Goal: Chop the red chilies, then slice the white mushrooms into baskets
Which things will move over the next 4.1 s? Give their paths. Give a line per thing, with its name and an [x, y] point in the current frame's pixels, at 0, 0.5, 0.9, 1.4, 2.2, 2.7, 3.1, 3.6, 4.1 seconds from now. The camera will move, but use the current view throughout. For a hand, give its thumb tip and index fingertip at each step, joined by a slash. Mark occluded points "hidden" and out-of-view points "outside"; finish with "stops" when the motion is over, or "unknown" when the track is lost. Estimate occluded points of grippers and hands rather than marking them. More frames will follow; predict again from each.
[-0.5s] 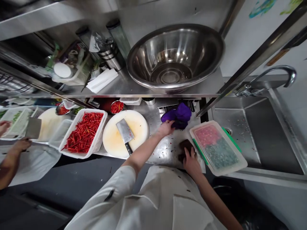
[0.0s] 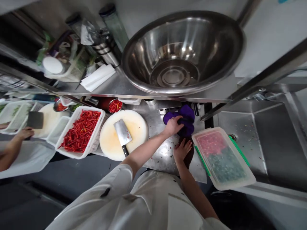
brown wiping cloth: [187, 152] [157, 122] [154, 122] [175, 148] [170, 147] [154, 165] [158, 160] [152, 156] [144, 171]
purple and dark cloth: [181, 119] [186, 125] stops
left hand: [182, 124]/[183, 117] [162, 143]/[163, 135] [142, 189]/[142, 191] [145, 171]/[147, 175] [160, 169]/[165, 174] [155, 163]/[161, 167] [153, 163]/[157, 167] [153, 163]/[158, 168] unknown
right hand: [178, 145]/[184, 139] [159, 121]/[158, 115] [159, 128]/[153, 125] [180, 148]/[176, 140] [171, 148]/[166, 139] [160, 173]/[155, 163] [166, 154]/[163, 145] [157, 152]/[150, 151] [158, 173]/[153, 166]

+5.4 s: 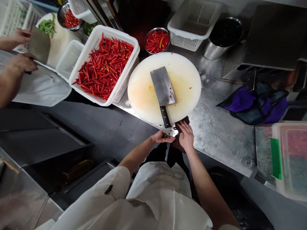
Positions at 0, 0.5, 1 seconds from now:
brown wiping cloth: [181, 131] [164, 131] [154, 128]
left hand: [169, 132]/[173, 136] [160, 130]/[164, 129] [154, 126]/[158, 126]
right hand: [184, 133]/[178, 124] [169, 134]/[160, 129] [157, 133]/[151, 134]

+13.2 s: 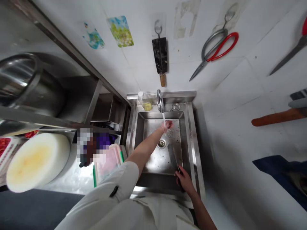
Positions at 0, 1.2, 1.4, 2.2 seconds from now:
black-handled cleaver: [174, 157] [172, 136] [172, 137] [166, 135]
left hand: [171, 119]/[172, 120] [173, 123]/[170, 116] [171, 123]/[166, 116] [159, 128]/[159, 121]
right hand: [174, 170]/[175, 165] [171, 146]/[174, 144] [171, 148]/[175, 145] [172, 148]/[169, 141]

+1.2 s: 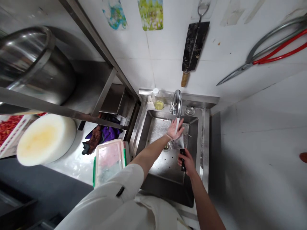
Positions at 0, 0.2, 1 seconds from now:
black-handled cleaver: [180, 143] [180, 144] [173, 140]
left hand: [183, 128]/[181, 119] [181, 128]/[177, 119] [167, 131]/[168, 123]
right hand: [177, 154]/[181, 152] [178, 156]/[182, 153] [178, 155]/[175, 147]

